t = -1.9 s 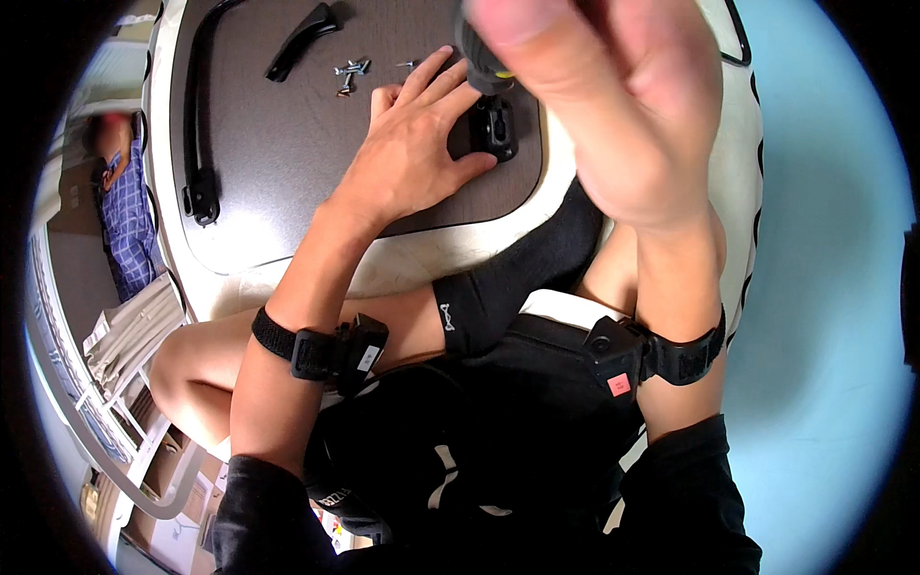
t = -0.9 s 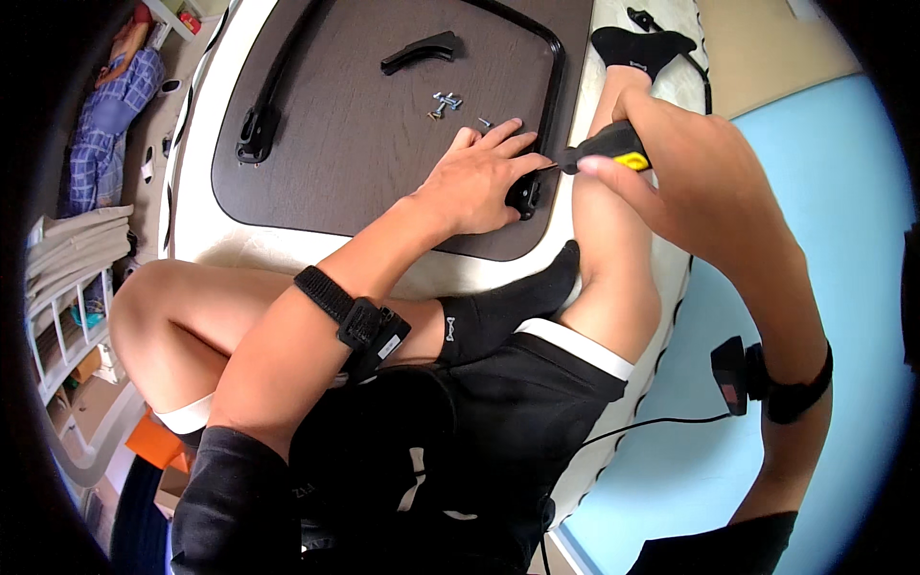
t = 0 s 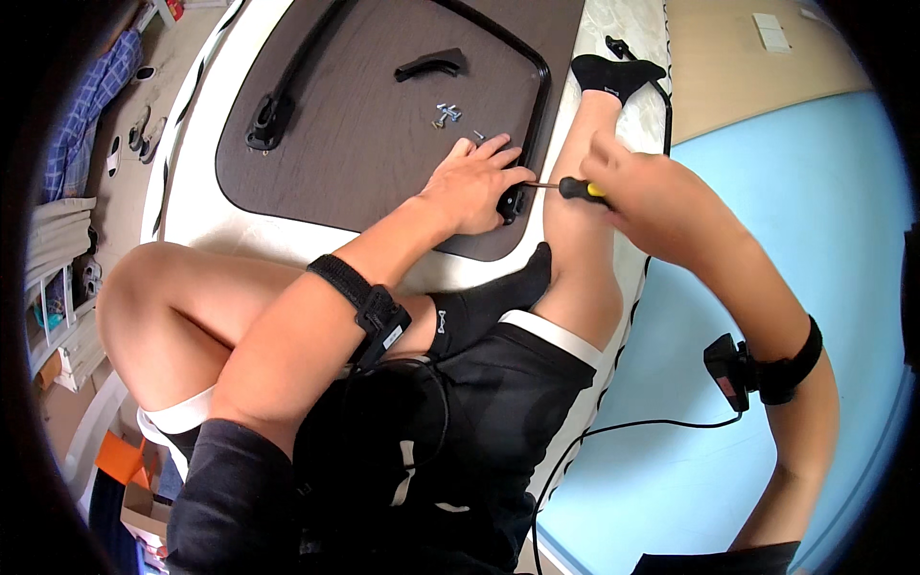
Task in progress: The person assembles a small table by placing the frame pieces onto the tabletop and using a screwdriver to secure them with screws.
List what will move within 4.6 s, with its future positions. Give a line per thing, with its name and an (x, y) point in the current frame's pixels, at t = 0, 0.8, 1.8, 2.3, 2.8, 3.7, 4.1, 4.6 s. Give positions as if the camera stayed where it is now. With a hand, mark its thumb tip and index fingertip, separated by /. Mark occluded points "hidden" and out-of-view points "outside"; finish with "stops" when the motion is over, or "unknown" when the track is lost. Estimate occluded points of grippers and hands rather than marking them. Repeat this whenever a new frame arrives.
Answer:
black and yellow screwdriver: (581, 188) (586, 190) (594, 186) (591, 177) (593, 183) (601, 169) (585, 181) (589, 157)
right hand: (595, 195)/(606, 173) (602, 199)/(617, 183) (595, 183)/(603, 155) (612, 186)/(615, 150) (604, 191)/(607, 156) (604, 185)/(625, 159) (586, 199)/(611, 156) (582, 140)/(613, 154)

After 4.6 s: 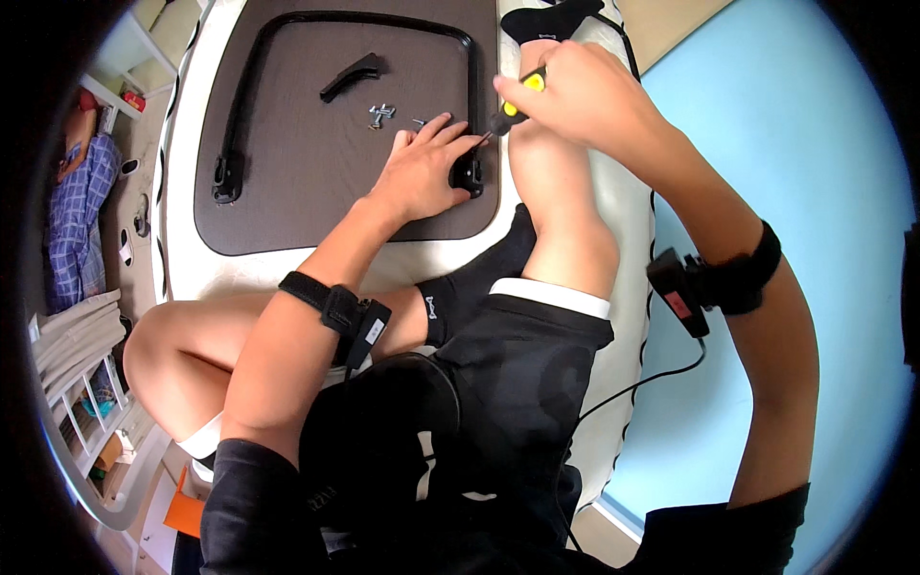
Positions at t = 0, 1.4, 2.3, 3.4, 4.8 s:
black and yellow screwdriver: (517, 103) (571, 236) (571, 236) (618, 137) (539, 109)
small silver screw: hidden (503, 137) (503, 142) (475, 146) hidden
left hand: (461, 193)/(475, 138) (499, 138)/(503, 134) (502, 143)/(502, 145) (475, 144)/(477, 141) (539, 144)/(534, 106)
right hand: (499, 89)/(545, 92) (612, 269)/(603, 256) (611, 269)/(604, 256) (604, 151)/(637, 117) (556, 118)/(567, 106)

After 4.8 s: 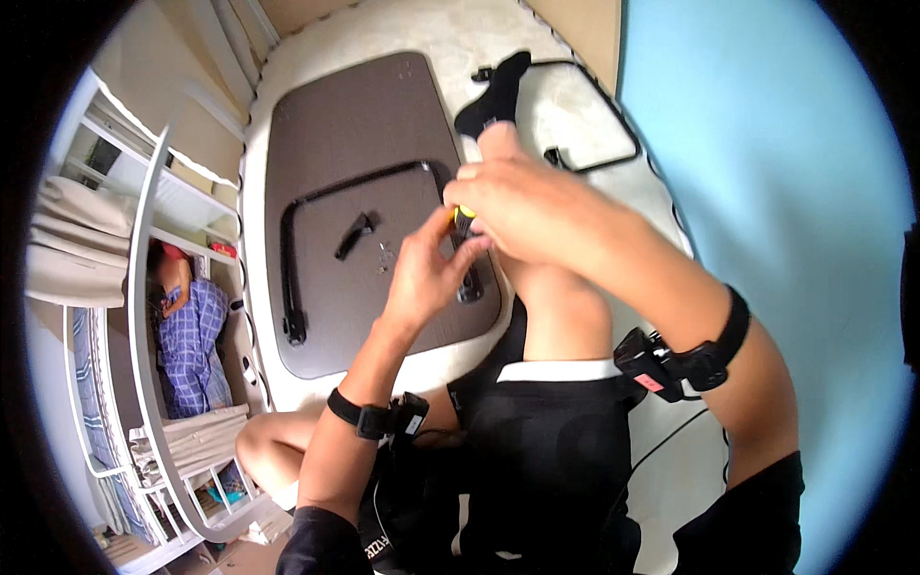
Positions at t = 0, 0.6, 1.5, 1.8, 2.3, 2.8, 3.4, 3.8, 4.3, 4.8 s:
black and yellow screwdriver: (463, 220) hidden hidden (467, 224) (442, 214) (460, 228) (459, 232) (459, 234) (451, 215) (454, 228)
left hand: (487, 244)/(471, 213) (482, 236)/(475, 224) (484, 234)/(470, 210) (489, 234)/(477, 213) (474, 224)/(455, 202) (481, 234)/(462, 211) (483, 233)/(459, 220) (489, 233)/(466, 212) (480, 235)/(457, 211) (473, 244)/(462, 229)
right hand: (469, 225)/(476, 207) (456, 228)/(470, 225) (453, 222)/(463, 208) (453, 213)/(477, 207) (442, 216)/(463, 202) (448, 209)/(484, 199) (448, 218)/(469, 200) (459, 212)/(491, 202) (455, 228)/(484, 206) (458, 231)/(472, 212)

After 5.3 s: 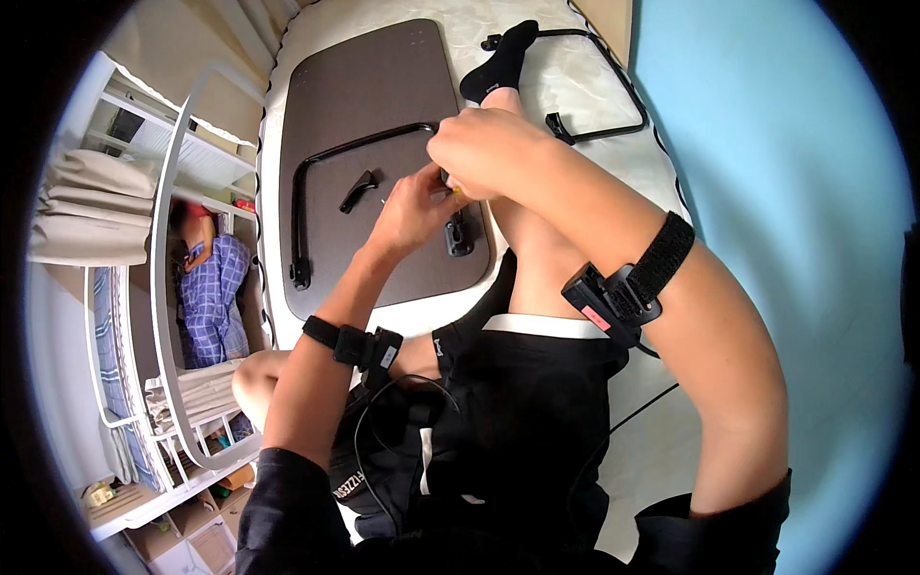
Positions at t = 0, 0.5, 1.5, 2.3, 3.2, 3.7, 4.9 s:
black and yellow screwdriver: (451, 184) (435, 183) (467, 147) (563, 324) (515, 242) (494, 245) (458, 213)
small silver screw: hidden hidden hidden (449, 275) (448, 240) (437, 256) (431, 254)
left hand: (468, 197)/(457, 177) (453, 209)/(449, 189) (382, 223)/(376, 221) (431, 261)/(453, 258) (440, 244)/(450, 246) (466, 263)/(476, 262) (325, 242)/(338, 233)
right hand: (448, 184)/(470, 167) (447, 192)/(457, 171) (458, 151)/(490, 124) (610, 347)/(620, 339) (516, 258)/(545, 226) (497, 257)/(517, 229) (470, 214)/(453, 175)

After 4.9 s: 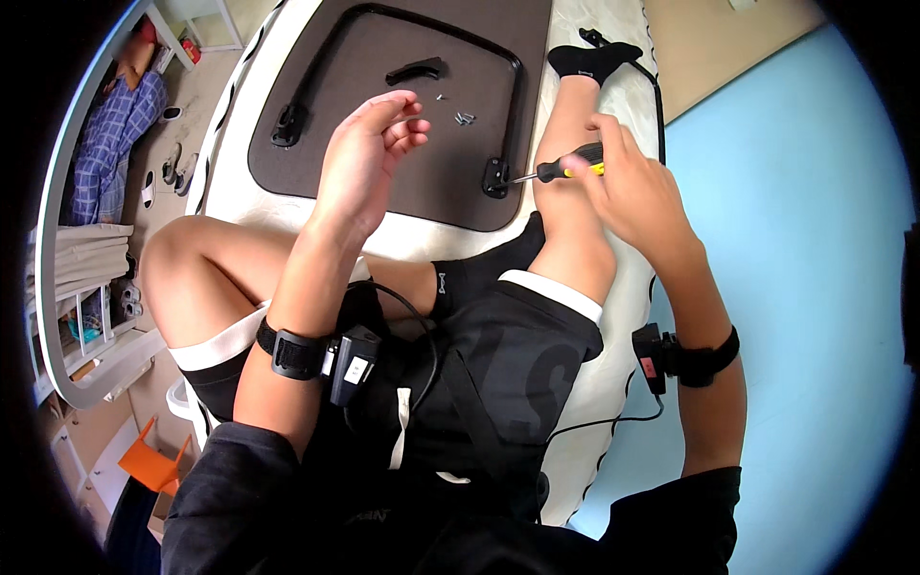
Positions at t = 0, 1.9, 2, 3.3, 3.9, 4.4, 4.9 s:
left hand: (397, 99)/(416, 99) (378, 99)/(398, 99) (379, 99)/(399, 99) (392, 110)/(409, 110) (399, 110)/(416, 113) stops
right hand: (579, 173)/(588, 133) (565, 169)/(584, 139) (567, 168)/(585, 137) (576, 179)/(589, 150) (549, 160)/(586, 147) (552, 171)/(569, 147) (555, 159)/(565, 143)

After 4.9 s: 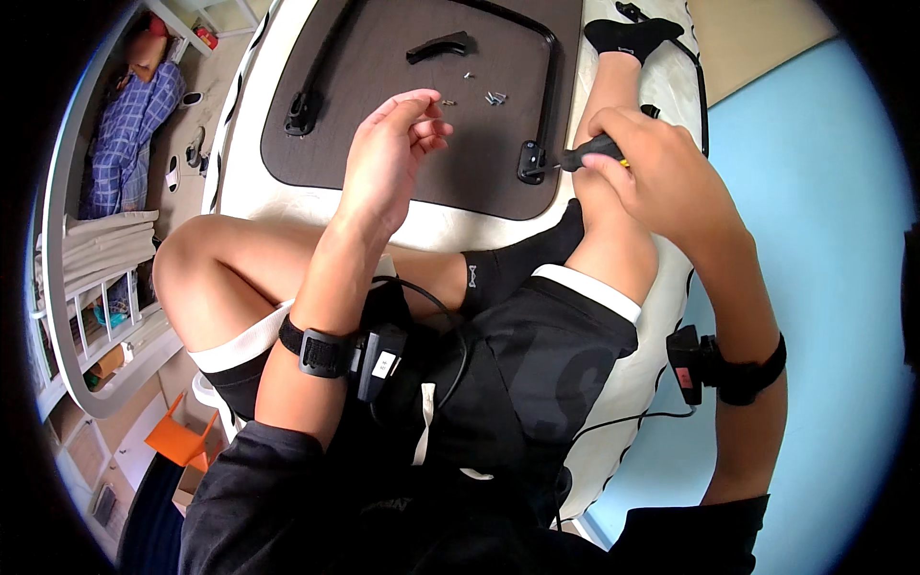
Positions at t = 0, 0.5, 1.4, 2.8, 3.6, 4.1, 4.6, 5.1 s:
black and yellow screwdriver: (589, 154) (574, 140) hidden (652, 285) (637, 216) (624, 173) (622, 164) (621, 155)
small silver screw: (469, 75) (469, 75) hidden (616, 193) (527, 171) hidden hidden hidden
left hand: (420, 100)/(439, 97) (418, 97)/(440, 101) (499, 51)/(485, 50) (598, 175)/(614, 189) (515, 169)/(536, 169) (515, 163)/(531, 162) (596, 167)/(581, 130) (619, 188)/(611, 138)
right hand: (595, 148)/(605, 130) (575, 144)/(586, 121) (568, 144)/(580, 138) (684, 310)/(669, 303) (634, 228)/(659, 209) (638, 178)/(636, 155) (609, 142)/(624, 134) (635, 164)/(647, 153)

